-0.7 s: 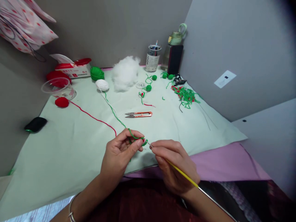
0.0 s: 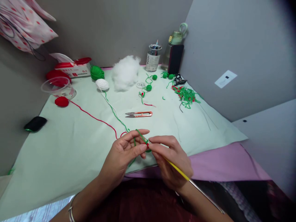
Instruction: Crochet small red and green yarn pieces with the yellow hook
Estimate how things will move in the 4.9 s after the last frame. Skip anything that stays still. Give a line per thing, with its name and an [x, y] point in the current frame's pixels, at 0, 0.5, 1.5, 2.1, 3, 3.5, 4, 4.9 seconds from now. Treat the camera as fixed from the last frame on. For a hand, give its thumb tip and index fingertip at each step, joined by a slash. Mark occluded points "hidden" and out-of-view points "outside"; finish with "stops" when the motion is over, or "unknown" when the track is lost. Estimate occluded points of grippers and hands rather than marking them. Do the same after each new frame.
yellow crochet hook: [179, 171] [183, 152] [180, 199] [187, 173] [181, 187] [187, 162] [184, 149] [183, 148]
small red, white and green crochet piece: [147, 147] [148, 146] [144, 144] [144, 146] [140, 141] [138, 141] [141, 143] [141, 143]
left hand: [149, 144]/[149, 133] [149, 144]/[147, 128] [145, 146]/[142, 130] [148, 144]/[146, 124] [144, 142]/[144, 123] [140, 142]/[147, 129] [146, 143]/[147, 129] [146, 145]/[147, 131]
right hand: [155, 149]/[146, 147] [159, 146]/[152, 144] [152, 162]/[144, 160] [157, 156]/[148, 151] [156, 163]/[143, 155] [160, 153]/[152, 151] [163, 145]/[157, 145] [163, 145]/[156, 144]

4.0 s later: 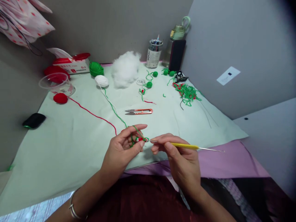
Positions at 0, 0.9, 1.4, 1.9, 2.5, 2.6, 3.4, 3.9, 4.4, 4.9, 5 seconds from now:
yellow crochet hook: [185, 146] [184, 146] [181, 142] [182, 148] [170, 163] [184, 147] [172, 150] [178, 140] [184, 141] stops
small red, white and green crochet piece: [141, 140] [141, 141] [140, 141] [147, 143] [143, 142] [144, 140] [144, 141] [143, 143] stops
left hand: [146, 140]/[147, 126] [146, 142]/[147, 128] [145, 142]/[148, 130] [150, 141]/[150, 129] [150, 138]/[149, 124] [147, 135]/[148, 124] [147, 135]/[145, 122] [146, 136]/[147, 128] [144, 135]/[142, 134] [145, 136]/[143, 136] [145, 136]/[143, 137]
right hand: [164, 143]/[158, 142] [163, 142]/[157, 142] [167, 139]/[161, 142] [158, 140]/[153, 141] [152, 144]/[145, 140] [160, 140]/[154, 137] [150, 140]/[143, 137] [158, 135]/[152, 134] [162, 137]/[155, 138] stops

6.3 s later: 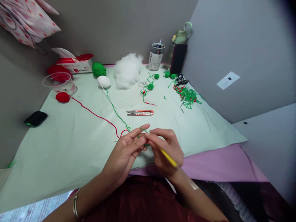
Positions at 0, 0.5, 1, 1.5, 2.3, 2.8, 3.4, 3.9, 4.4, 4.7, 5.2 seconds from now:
yellow crochet hook: [169, 158] [183, 134] [177, 140] [177, 145] [176, 137] [185, 137] [186, 145] [186, 144] [177, 140] [173, 149] [174, 139]
left hand: [149, 136]/[149, 124] [147, 141]/[150, 133] [148, 135]/[147, 124] [146, 137]/[149, 126] [149, 141]/[150, 128] [146, 136]/[146, 128] [148, 137]/[144, 135] [148, 138]/[143, 137] [148, 139]/[145, 124] [147, 138]/[148, 125] [149, 139]/[148, 125]
right hand: [151, 140]/[144, 135] [168, 133]/[161, 135] [156, 136]/[149, 136] [155, 138]/[149, 136] [157, 136]/[151, 136] [167, 133]/[158, 134] [162, 140]/[156, 140] [163, 138]/[155, 138] [155, 140]/[147, 139] [155, 141]/[148, 137] [155, 137]/[148, 138]

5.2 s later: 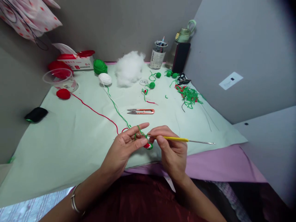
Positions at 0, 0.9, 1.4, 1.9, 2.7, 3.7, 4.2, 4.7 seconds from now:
yellow crochet hook: [176, 139] [159, 163] [175, 138] [186, 135] [170, 115] [140, 79] [130, 96] [149, 85]
small red, white and green crochet piece: [148, 146] [146, 146] [148, 146] [143, 143] [137, 137] [118, 101] [118, 104] [134, 99]
red yarn strand: [95, 111] [95, 111] [95, 111] [95, 111] [95, 111] [95, 111] [95, 111] [114, 130]
green yarn strand: [120, 115] [120, 115] [120, 115] [121, 114] [118, 114] [127, 134] stops
left hand: [150, 137]/[149, 124] [148, 133]/[150, 124] [152, 137]/[151, 124] [148, 134]/[149, 125] [141, 132]/[141, 127] [118, 96]/[122, 94] [118, 98]/[117, 102] [114, 131]/[114, 128]
right hand: [157, 135]/[150, 136] [148, 142]/[141, 136] [158, 133]/[151, 134] [165, 132]/[158, 132] [158, 116]/[151, 116] [125, 80]/[129, 89] [115, 100]/[122, 104] [139, 89]/[140, 92]

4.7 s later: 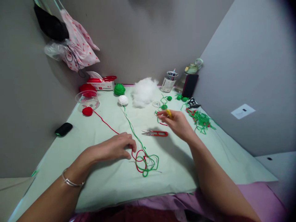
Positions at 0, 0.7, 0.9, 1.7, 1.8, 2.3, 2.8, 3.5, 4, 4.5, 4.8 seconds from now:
yellow crochet hook: [168, 113] [153, 141] [143, 157] [134, 119] [139, 119] [175, 117] [164, 140] [165, 167] [173, 153] [166, 153] [166, 154]
small red, white and green crochet piece: [153, 123] [174, 117] stops
red yarn strand: [131, 152] [91, 116] [96, 123] [121, 134] [124, 119] [143, 115] [130, 130] [141, 151] [144, 157] [144, 148] [144, 148]
green yarn strand: [146, 158] [142, 157] [139, 157] [136, 123] stops
left hand: [134, 154]/[134, 151] [81, 97]/[83, 93] [98, 106]/[96, 105] [117, 120]/[116, 123] [109, 112]/[108, 115] [115, 118]/[113, 121] [104, 120]/[103, 124] [143, 150]/[147, 152] [145, 158]/[146, 159] [146, 156]/[147, 152] [145, 159]/[145, 163]
right hand: [158, 116]/[158, 117] [144, 152]/[147, 155] [143, 171]/[142, 162] [120, 124]/[123, 133] [124, 126]/[127, 134] [171, 119]/[166, 112] [148, 142]/[147, 151] [147, 162]/[145, 170] [153, 155]/[152, 152] [146, 160]/[147, 161] [146, 158]/[148, 158]

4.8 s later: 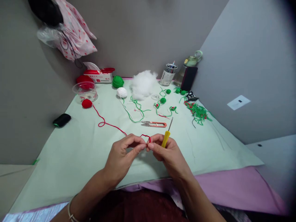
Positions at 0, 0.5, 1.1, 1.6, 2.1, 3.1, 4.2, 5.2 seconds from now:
yellow crochet hook: [166, 139] [167, 139] [166, 139] [179, 153] [171, 173] [178, 141] [184, 147] [176, 154]
red yarn strand: [145, 136] [146, 135] [145, 136] [138, 138] [142, 140] [148, 148] [146, 142] [144, 140]
left hand: [146, 144]/[146, 148] [141, 142]/[142, 147] [145, 145]/[144, 147] [140, 140]/[137, 145] [144, 144]/[142, 149] [142, 140]/[138, 143] [152, 144]/[154, 140] [153, 143]/[151, 133]
right hand: [147, 142]/[149, 144] [146, 140]/[146, 142] [150, 136]/[147, 141] [163, 148]/[154, 148] [153, 153]/[147, 152] [162, 139]/[156, 141] [167, 142]/[160, 145] [154, 148]/[148, 144]

